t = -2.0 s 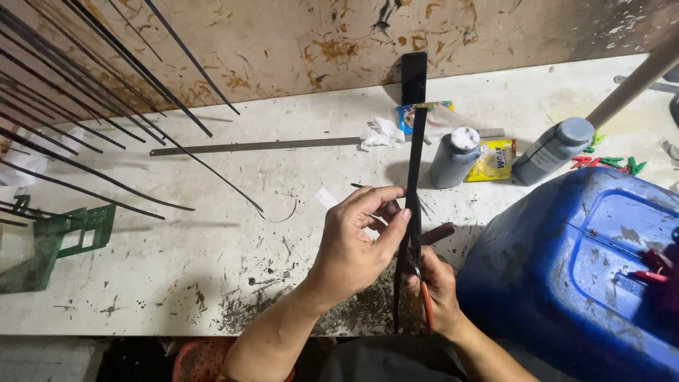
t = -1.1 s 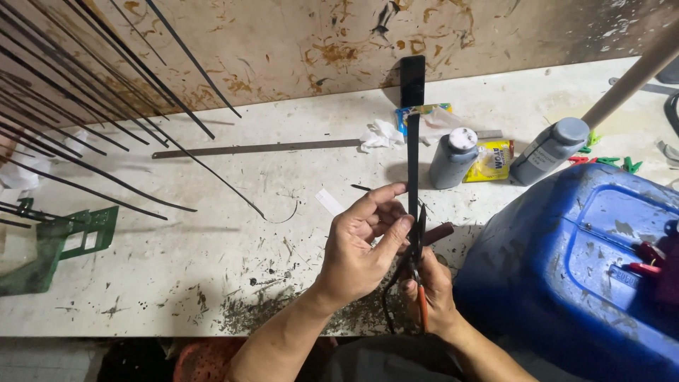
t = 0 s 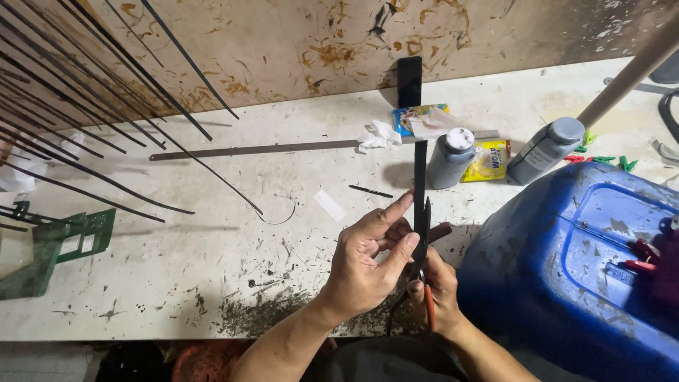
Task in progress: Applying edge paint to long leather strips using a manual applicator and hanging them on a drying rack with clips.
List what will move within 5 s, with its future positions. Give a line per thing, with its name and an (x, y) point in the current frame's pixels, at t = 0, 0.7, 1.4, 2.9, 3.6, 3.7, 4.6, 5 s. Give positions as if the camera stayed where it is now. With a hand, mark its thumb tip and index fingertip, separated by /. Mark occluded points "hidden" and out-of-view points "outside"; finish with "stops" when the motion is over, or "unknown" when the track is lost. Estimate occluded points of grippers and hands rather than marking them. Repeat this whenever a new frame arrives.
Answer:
long black leather strip: (419, 221) (424, 223) (424, 232) (399, 240) (399, 262) (392, 254) (511, 286) (534, 197)
orange-handled scissors: (423, 267) (427, 266) (427, 264) (382, 226) (374, 229) (370, 221) (418, 230) (447, 236)
left hand: (416, 241)/(412, 194) (418, 251)/(416, 208) (415, 262)/(417, 219) (397, 272)/(400, 256) (398, 276)/(397, 256) (390, 268)/(390, 246) (479, 291)/(502, 271) (412, 163)/(408, 164)
right hand: (415, 284)/(402, 261) (418, 279)/(406, 253) (420, 275)/(405, 245) (389, 230)/(391, 246) (373, 263)/(377, 256) (376, 273)/(379, 260) (579, 318)/(573, 303) outside

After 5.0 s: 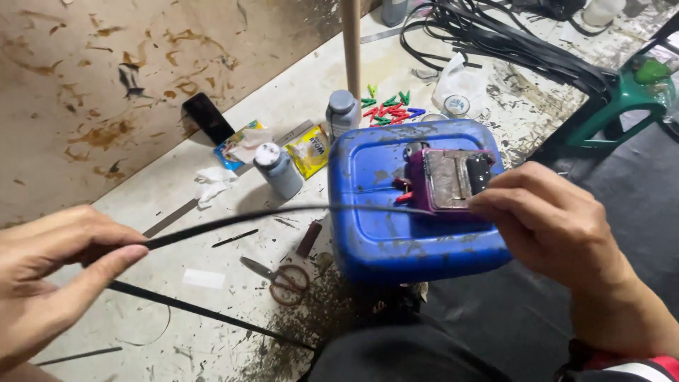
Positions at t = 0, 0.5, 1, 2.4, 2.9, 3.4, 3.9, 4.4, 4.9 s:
long black leather strip: (255, 215) (350, 283) (208, 278) (432, 167) (433, 167) (434, 169) (451, 170) (468, 169) (472, 169)
left hand: (143, 247)/(142, 249) (308, 296)/(301, 290) (77, 282)/(78, 263) (411, 172)/(426, 161) (411, 174)/(425, 163) (418, 173)/(421, 169) (438, 172)/(429, 179) (450, 177)/(444, 180) (453, 174)/(445, 180)
right hand: (491, 200)/(471, 204) (393, 270)/(361, 232) (414, 247)/(393, 235) (481, 167)/(467, 165) (478, 167)/(470, 168) (479, 170)/(468, 171) (499, 173)/(493, 171) (495, 171)/(485, 170) (508, 172)/(497, 168)

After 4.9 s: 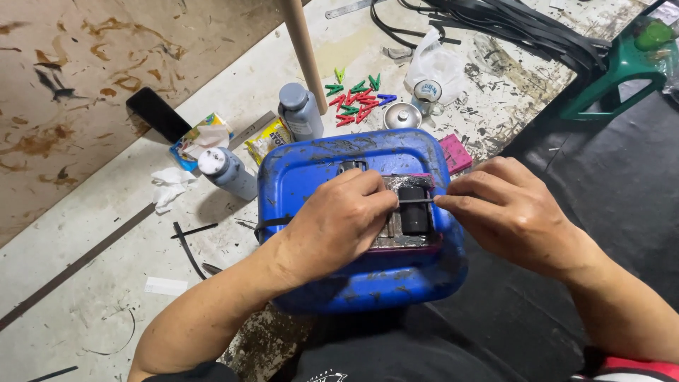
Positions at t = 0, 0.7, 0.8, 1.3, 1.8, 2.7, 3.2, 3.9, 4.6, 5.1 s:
left hand: (388, 207)/(378, 216) (388, 209)/(380, 216) (393, 210)/(385, 215) (393, 210)/(385, 215) (393, 209)/(393, 213) (393, 208)/(394, 211) (395, 209)/(394, 213) (396, 214)/(393, 215) stops
right hand: (448, 205)/(437, 200) (439, 204)/(418, 204) (440, 208)/(422, 205) (443, 212)/(421, 204) (444, 211)/(420, 204) (442, 207)/(416, 203) (444, 204)/(419, 202) (454, 211)/(441, 206) (450, 213)/(431, 207) (441, 220)/(424, 211)

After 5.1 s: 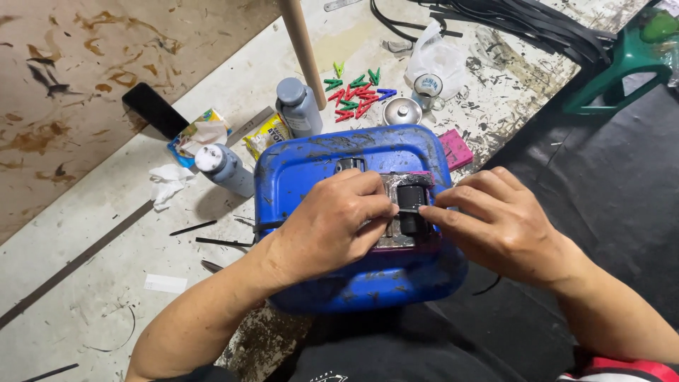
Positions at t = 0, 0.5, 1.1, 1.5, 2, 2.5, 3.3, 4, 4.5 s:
right hand: (439, 220)/(422, 210) (442, 220)/(422, 209) (439, 217)/(419, 210) (442, 219)/(424, 209) (444, 217)/(423, 208) (444, 221)/(423, 211) (459, 216)/(446, 211) (446, 222)/(432, 213) (435, 217)/(423, 211)

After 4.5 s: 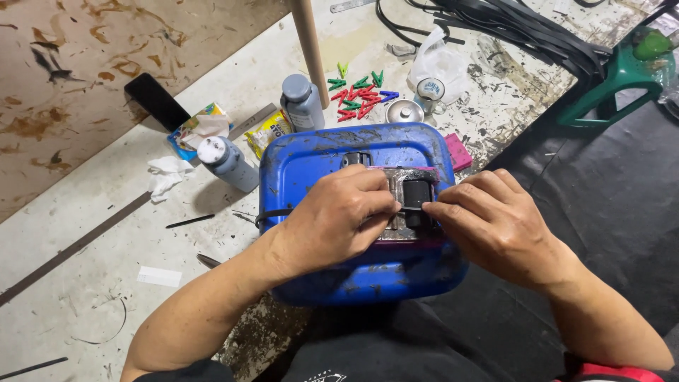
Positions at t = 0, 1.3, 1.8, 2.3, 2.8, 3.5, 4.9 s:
long black leather strip: (411, 209) (425, 219) (423, 220) (422, 219) (420, 220) (422, 220) (426, 219)
left hand: (395, 212)/(390, 216) (406, 223)/(397, 228) (401, 223)/(396, 228) (403, 222)/(398, 228) (405, 223)/(396, 228) (402, 222)/(396, 225) (404, 222)/(400, 224)
right hand: (438, 212)/(426, 207) (460, 220)/(447, 216) (455, 222)/(445, 217) (454, 223)/(440, 216) (452, 223)/(436, 214) (455, 226)/(442, 216) (464, 226)/(449, 217)

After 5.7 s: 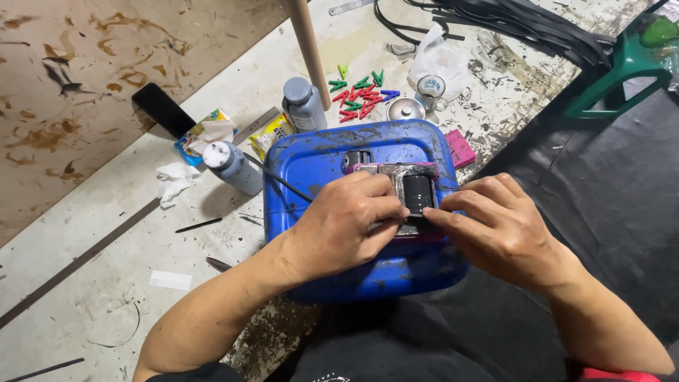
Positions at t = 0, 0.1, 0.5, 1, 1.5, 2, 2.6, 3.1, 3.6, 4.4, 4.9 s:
long black leather strip: (416, 216) (422, 214) (421, 215) (424, 214) (423, 213) (421, 214) (419, 214) (422, 215) (424, 215) (430, 214) (448, 215)
left hand: (404, 218)/(397, 222) (403, 219)/(399, 221) (404, 218)/(400, 220) (402, 218)/(398, 220) (395, 215)/(399, 218) (400, 213)/(398, 218) (403, 214)/(401, 217) (401, 215)/(399, 215) (400, 214)/(399, 216) (367, 220)/(417, 205) (394, 207)/(438, 205)
right hand: (446, 217)/(425, 211) (453, 215)/(440, 210) (454, 216)/(437, 211) (457, 213)/(447, 211) (454, 211)/(445, 208) (451, 218)/(440, 208) (445, 219)/(434, 212) (449, 215)/(443, 212) (454, 214)/(446, 212) (467, 215)/(442, 212) (488, 213)/(460, 213)

